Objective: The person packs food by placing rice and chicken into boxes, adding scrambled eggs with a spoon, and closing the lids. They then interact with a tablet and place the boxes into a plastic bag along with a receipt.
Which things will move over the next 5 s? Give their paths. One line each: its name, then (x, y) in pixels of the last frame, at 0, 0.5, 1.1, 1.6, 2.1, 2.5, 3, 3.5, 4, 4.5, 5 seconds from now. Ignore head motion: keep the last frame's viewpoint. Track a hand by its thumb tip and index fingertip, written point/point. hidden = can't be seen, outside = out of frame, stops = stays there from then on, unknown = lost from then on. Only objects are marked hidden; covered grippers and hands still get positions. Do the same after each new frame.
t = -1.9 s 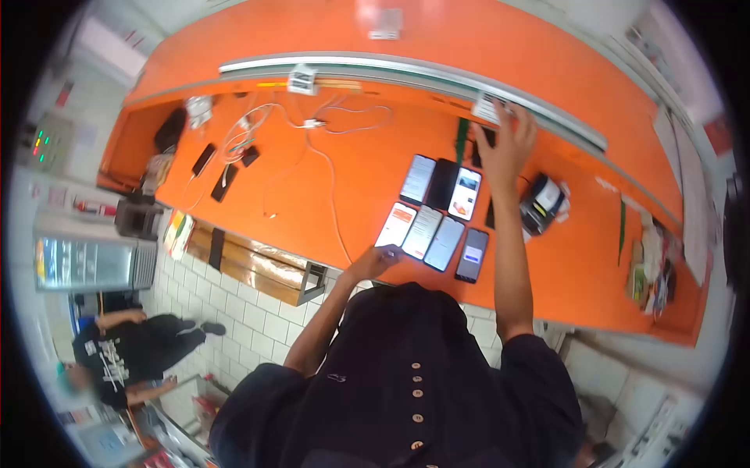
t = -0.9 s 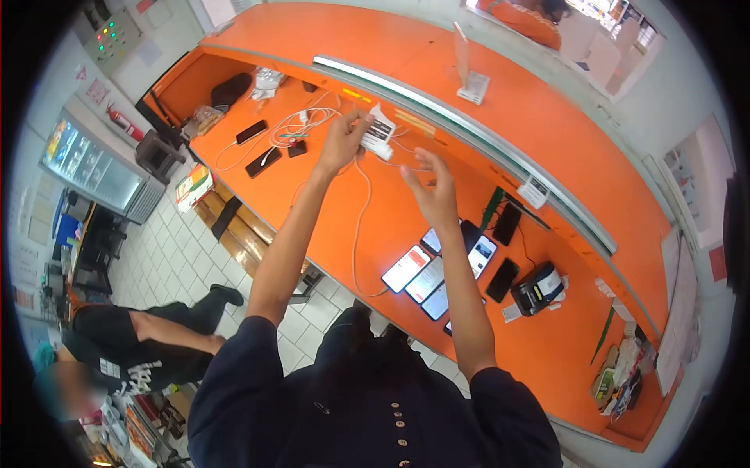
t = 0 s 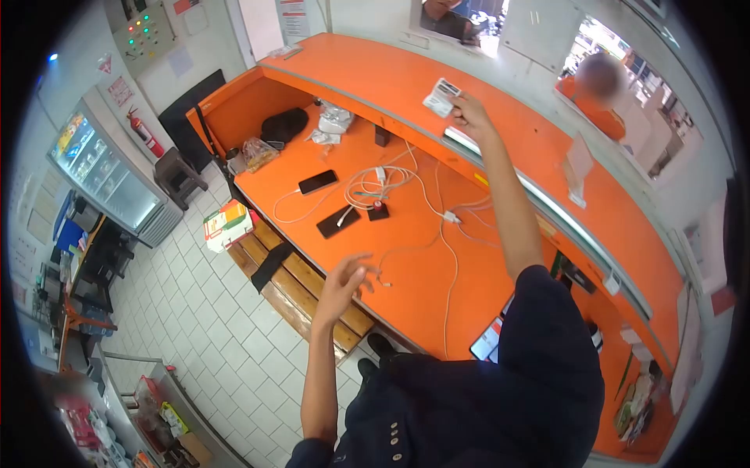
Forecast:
small folded paper receipt: (442, 97) (440, 75) (441, 80) hidden hidden hidden hidden hidden hidden hidden hidden
left hand: (363, 270)/(367, 258) (317, 409)/(321, 410) (314, 391)/(317, 392) (381, 463)/(387, 461) outside outside outside unknown
right hand: (449, 95)/(448, 95) (441, 73)/(447, 72) (422, 76)/(423, 77) (339, 423)/(337, 424) (294, 445)/(296, 442) outside unknown

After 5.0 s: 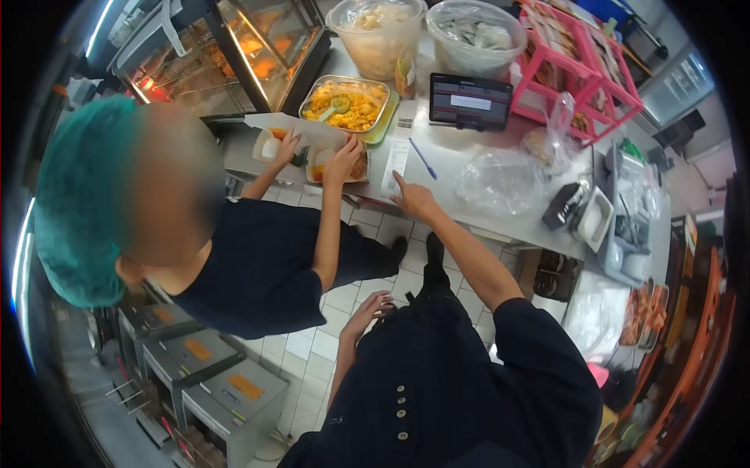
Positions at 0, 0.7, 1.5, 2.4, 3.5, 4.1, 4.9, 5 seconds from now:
left hand: (379, 296)/(389, 293) (402, 219)/(400, 218) (374, 312)/(378, 310) (349, 255)/(343, 251) (297, 154)/(302, 152) (307, 159)/(314, 163) (302, 146)/(302, 156) (302, 143)/(305, 151)
right hand: (394, 199)/(397, 171) (400, 201)/(401, 171) (152, 48)/(137, 30) (289, 100)/(288, 82) (360, 142)/(363, 143) (355, 144)/(363, 147) (361, 158)/(361, 153) (364, 159)/(364, 156)

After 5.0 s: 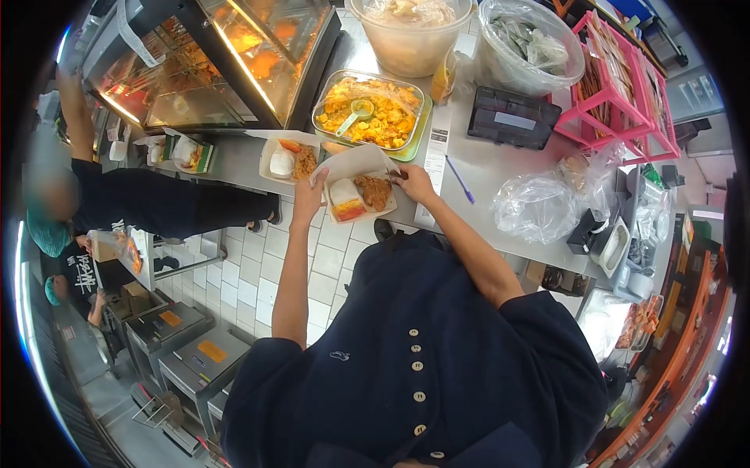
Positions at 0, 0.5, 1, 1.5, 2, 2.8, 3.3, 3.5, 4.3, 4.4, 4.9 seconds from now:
red takeaway meal box: (359, 191) (353, 180) (360, 179) (359, 183) (357, 189) (365, 192) (368, 192) (372, 188) (384, 183) (387, 183) (370, 184)
left hand: (326, 170)/(327, 173) (310, 169)/(308, 173) (327, 162)/(329, 162) (324, 185)/(320, 174) (317, 177)/(326, 183) (335, 195)/(335, 190) (359, 218)/(361, 169) (360, 213)/(366, 175) (383, 207)/(376, 173) (388, 206)/(381, 171) (382, 203)/(363, 169)
right hand: (394, 179)/(393, 173) (407, 161)/(408, 163) (506, 305)/(504, 297) (378, 168)/(384, 159) (380, 169)/(394, 169) (384, 175)/(391, 170) (393, 208)/(372, 169) (393, 206)/(370, 177) (513, 223)/(516, 221) (572, 241)/(577, 242) (591, 242)/(587, 243)

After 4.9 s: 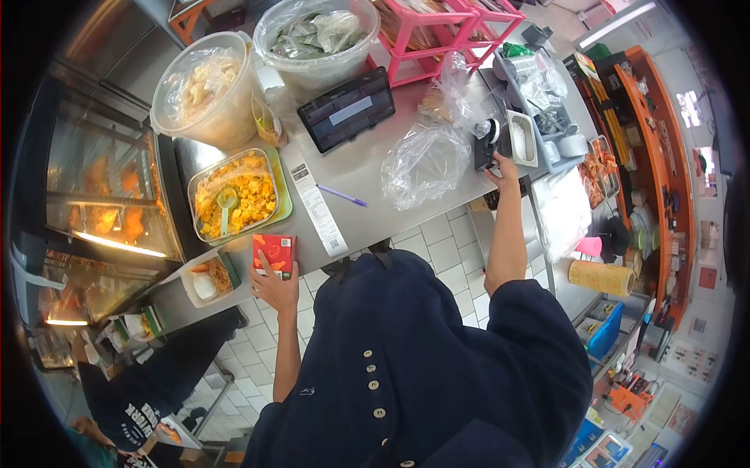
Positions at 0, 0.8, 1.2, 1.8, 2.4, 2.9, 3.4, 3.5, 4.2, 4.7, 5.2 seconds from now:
red takeaway meal box: (273, 257) (269, 248) (270, 251) (333, 223) (482, 205) (424, 192) (409, 187) (414, 193) (418, 188) (413, 183) (416, 172)
clear plastic bag: (425, 164) (425, 164) (425, 164) (425, 164) (406, 163) (376, 177) (373, 187) (373, 187) (408, 186) (406, 183) (403, 193)
left hand: (293, 264)/(258, 251) (290, 256)/(254, 247) (289, 259)/(254, 248) (355, 245)/(313, 216) (420, 158)/(409, 140) (412, 177)/(404, 151) (393, 199)/(391, 176) (387, 198)/(381, 172) (380, 203)/(366, 195) (380, 185)/(366, 177) (370, 186)/(361, 172)
right hand: (496, 151)/(494, 154) (285, 259)/(294, 255) (296, 251)/(301, 246) (358, 242)/(364, 203) (506, 187)/(493, 186) (448, 175)/(429, 180) (427, 167)/(414, 172) (427, 172)/(419, 175) (437, 168)/(432, 167) (425, 199)/(391, 175) (441, 191)/(413, 149)

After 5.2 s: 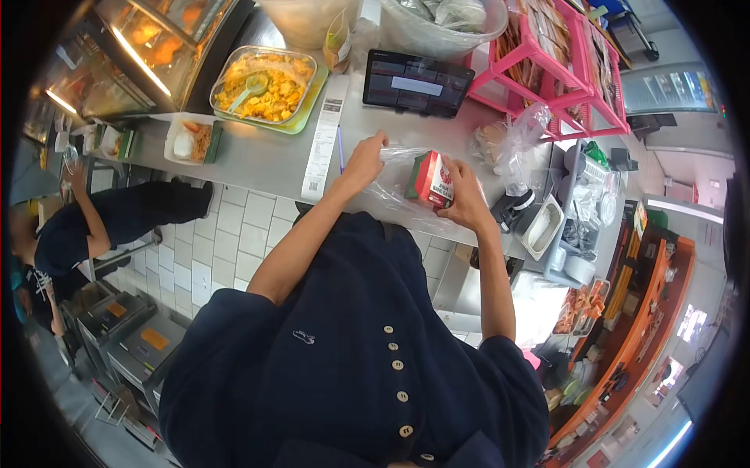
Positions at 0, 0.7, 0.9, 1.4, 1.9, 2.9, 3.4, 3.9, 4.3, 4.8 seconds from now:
red takeaway meal box: (192, 140) (192, 140) (192, 140) (192, 140) (187, 140) (233, 145) (252, 151) stops
clear plastic bag: (405, 190) (410, 192) (408, 193) (412, 184) (422, 182) stops
left hand: (381, 161)/(384, 143) (401, 165)/(392, 154) (391, 170)/(385, 154) (392, 170)/(389, 150) (215, 154)/(207, 149) (199, 121)/(193, 106) (234, 142)/(238, 131) (224, 132)/(232, 139) (214, 125)/(224, 139) (251, 166)/(249, 142)
right hand: (439, 213)/(444, 158) (436, 204)/(440, 150) (438, 212)/(437, 159) (433, 199)/(427, 155) (361, 161)/(366, 136) (282, 111)/(295, 103) (275, 148)/(286, 140) (287, 131)/(292, 148) (303, 122)/(298, 133) (297, 146)/(316, 128)

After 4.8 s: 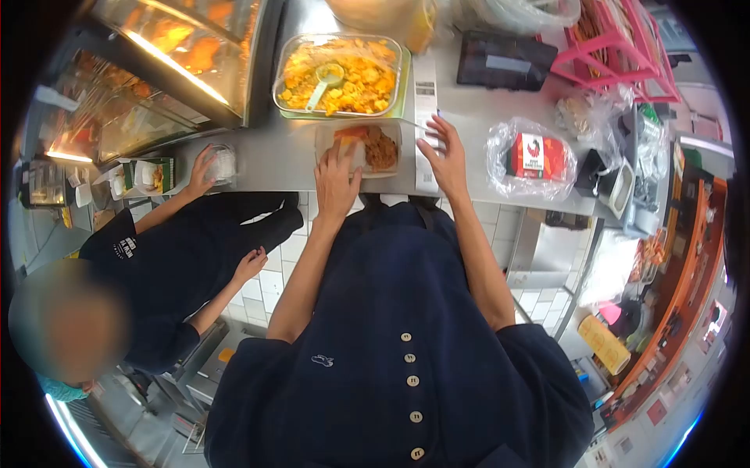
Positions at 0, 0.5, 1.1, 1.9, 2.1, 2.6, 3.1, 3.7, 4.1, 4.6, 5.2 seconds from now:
red takeaway meal box: (359, 149) (354, 147) (354, 149) (359, 149) (355, 147) (357, 151) (364, 161) (365, 159) (372, 153) (420, 148) (554, 160)
orange sauce packet: (350, 136) (362, 134) (379, 157) (359, 143) hidden hidden hidden hidden hidden hidden hidden
left hand: (360, 168)/(354, 141) (353, 145)/(349, 134) (376, 171)/(382, 160) (336, 137)/(325, 122) (307, 125)/(305, 131) (308, 138)/(315, 146) (328, 165)/(324, 151) (350, 190)/(362, 153) (377, 180)/(371, 140) (428, 184)/(427, 137) (547, 187)/(567, 153)
right hand: (421, 140)/(433, 117) (413, 107)/(414, 105) (413, 109)/(414, 107) (420, 118)/(407, 111) (414, 136)/(405, 131) (392, 127)/(397, 138) (394, 153)/(400, 145) (392, 181)/(366, 169) (397, 175)/(389, 149) (587, 173)/(598, 168) (602, 184)/(599, 188)

